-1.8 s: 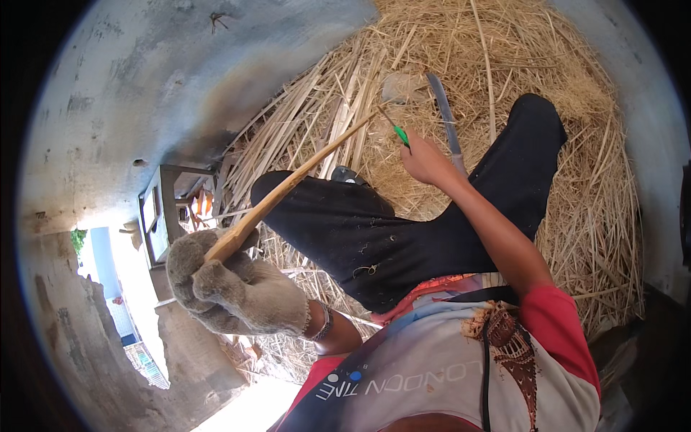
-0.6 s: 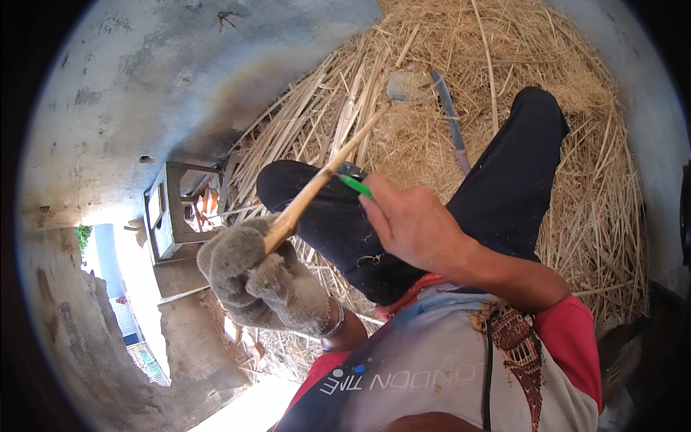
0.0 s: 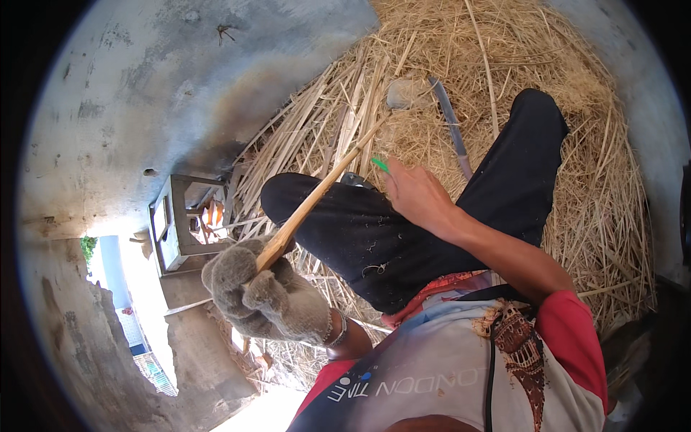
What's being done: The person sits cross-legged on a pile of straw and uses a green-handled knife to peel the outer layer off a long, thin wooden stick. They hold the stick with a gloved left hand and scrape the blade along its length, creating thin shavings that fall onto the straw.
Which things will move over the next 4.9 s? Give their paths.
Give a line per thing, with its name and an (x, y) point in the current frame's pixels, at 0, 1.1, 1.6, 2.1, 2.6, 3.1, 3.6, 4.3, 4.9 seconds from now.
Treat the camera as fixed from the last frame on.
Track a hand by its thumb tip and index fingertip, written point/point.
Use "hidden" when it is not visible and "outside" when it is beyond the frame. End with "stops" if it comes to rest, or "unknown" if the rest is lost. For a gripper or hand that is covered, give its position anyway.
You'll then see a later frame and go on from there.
long thin wooden stick: (327, 181) (298, 177) (295, 174) (296, 198) (308, 180) (303, 204) (328, 221) (314, 227) (335, 197)
green-handled utility knife: (379, 164) (344, 159) (376, 126) (363, 140) (365, 159) (418, 186) (392, 189) (384, 184) (360, 202)
left hand: (235, 281)/(236, 248) (200, 260)/(196, 238) (210, 248)/(209, 227) (223, 276)/(227, 243) (217, 260)/(215, 233) (205, 302)/(192, 270) (245, 325)/(260, 282) (242, 328)/(236, 287) (232, 310)/(236, 270)
right hand: (383, 173)/(389, 170) (354, 164)/(364, 163) (391, 136)/(393, 132) (370, 154)/(378, 151) (374, 174)/(386, 171) (427, 206)/(428, 192) (388, 209)/(404, 206) (386, 196)/(399, 194) (364, 216)/(379, 214)

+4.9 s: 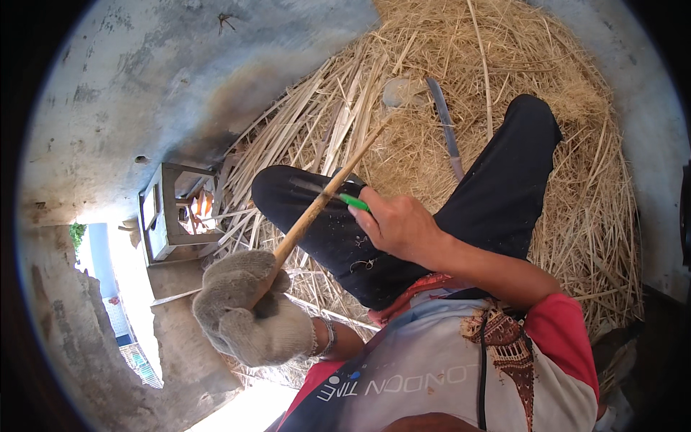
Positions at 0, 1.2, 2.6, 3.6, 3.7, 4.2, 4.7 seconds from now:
long thin wooden stick: (327, 192) (329, 194) (316, 189) (321, 167) (315, 172) (280, 130) (275, 36)
green-handled utility knife: (350, 200) (352, 184) (353, 170) (424, 142) (401, 145) (370, 129) (378, 89)
left hand: (221, 303)/(225, 263) (215, 296)/(220, 261) (216, 269)/(193, 243) (188, 238)/(206, 209) (186, 250)/(210, 220) (121, 153)/(135, 135) (152, 3)/(119, 7)
right hand: (354, 213)/(368, 212) (362, 188)/(376, 186) (359, 181)/(369, 178) (419, 153)/(422, 157) (400, 158)/(409, 161) (370, 134)/(380, 140) (378, 95)/(385, 105)

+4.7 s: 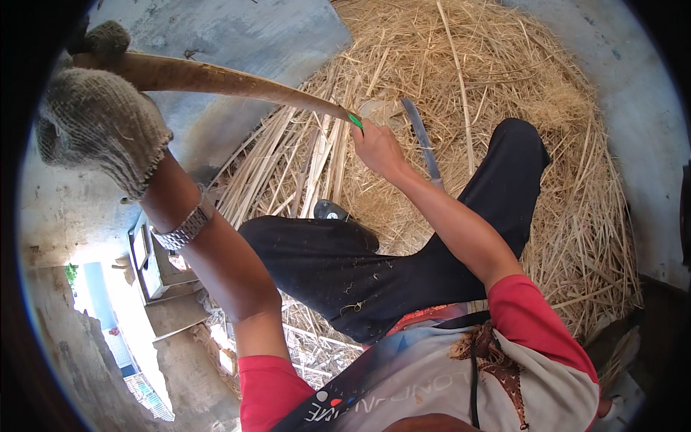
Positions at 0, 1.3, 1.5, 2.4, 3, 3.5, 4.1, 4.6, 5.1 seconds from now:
long thin wooden stick: (238, 84) (221, 145) (221, 156) (220, 81) (233, 85) (230, 90) (252, 81) (249, 57) (271, 55)
green-handled utility knife: (355, 120) (378, 126) (378, 128) (400, 140) (350, 107) (345, 110) (390, 214) stops
machete with wooden handle: (424, 143) (424, 143) (424, 143) (424, 143) (424, 143) (424, 143) (427, 149) (427, 141) (388, 120)
left hand: (105, 64)/(72, 75) (64, 205)/(52, 230) (54, 208)/(49, 213) (46, 149)/(51, 129) (76, 92)/(82, 71) (77, 63)/(89, 47) (77, 76)/(93, 52) unknown
right hand: (355, 127)/(364, 136) (383, 136)/(389, 139) (385, 139)/(391, 140) (396, 141)/(404, 155) (359, 122)/(366, 123) (375, 122)/(378, 122) (440, 192)/(448, 187) (432, 184)/(442, 179) (404, 180)/(409, 186)

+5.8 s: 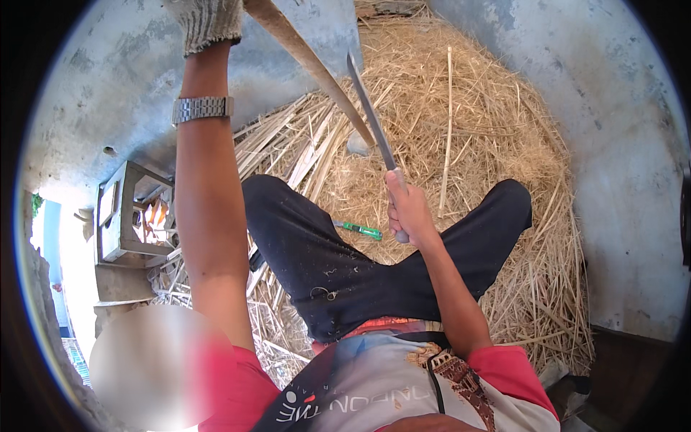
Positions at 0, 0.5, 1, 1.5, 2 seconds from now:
machete with wooden handle: (380, 140) (370, 137) (373, 149) (373, 154) (357, 145)
right hand: (386, 174)/(394, 202) (375, 178)/(377, 206) (366, 181)/(368, 200) (366, 177)/(364, 193) (358, 189)/(355, 189)

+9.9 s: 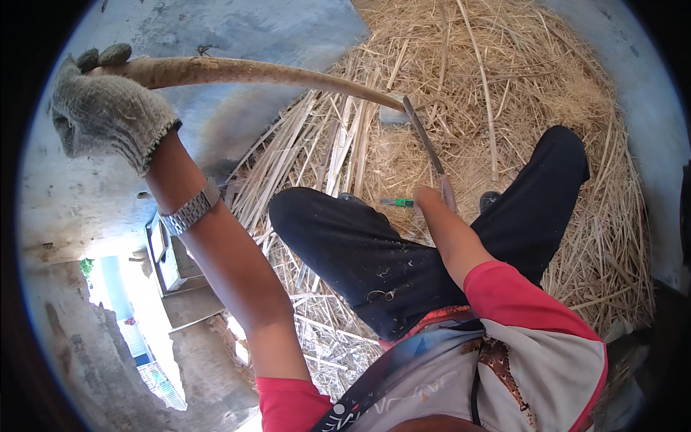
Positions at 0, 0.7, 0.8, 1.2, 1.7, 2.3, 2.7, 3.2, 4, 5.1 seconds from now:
long thin wooden stick: (254, 71) (263, 64) (251, 67) (256, 75) (248, 92) (222, 148) (242, 235) (279, 267) (293, 257) (332, 238)
green-handled utility knife: (401, 202) (401, 202) (401, 202) (401, 202) (402, 202) (421, 130) (443, 88) (493, 250) hidden (354, 267)
left hand: (87, 67)/(103, 51) (90, 57)/(100, 49) (80, 65)/(94, 51) (81, 66)/(98, 49) (73, 105)/(87, 92) (80, 204)/(106, 173) (145, 278)/(133, 239) (197, 327)/(176, 301) (194, 331)/(183, 299) (313, 302)/(290, 291)
right hand: (420, 199)/(423, 199) (444, 198)/(455, 187) (443, 195)/(454, 185) (447, 192)/(457, 188) (421, 206)/(425, 199) (454, 136)/(450, 125) (438, 86)/(439, 84) (500, 202)/(479, 208) (415, 56)/(422, 50) (364, 289)/(376, 282)

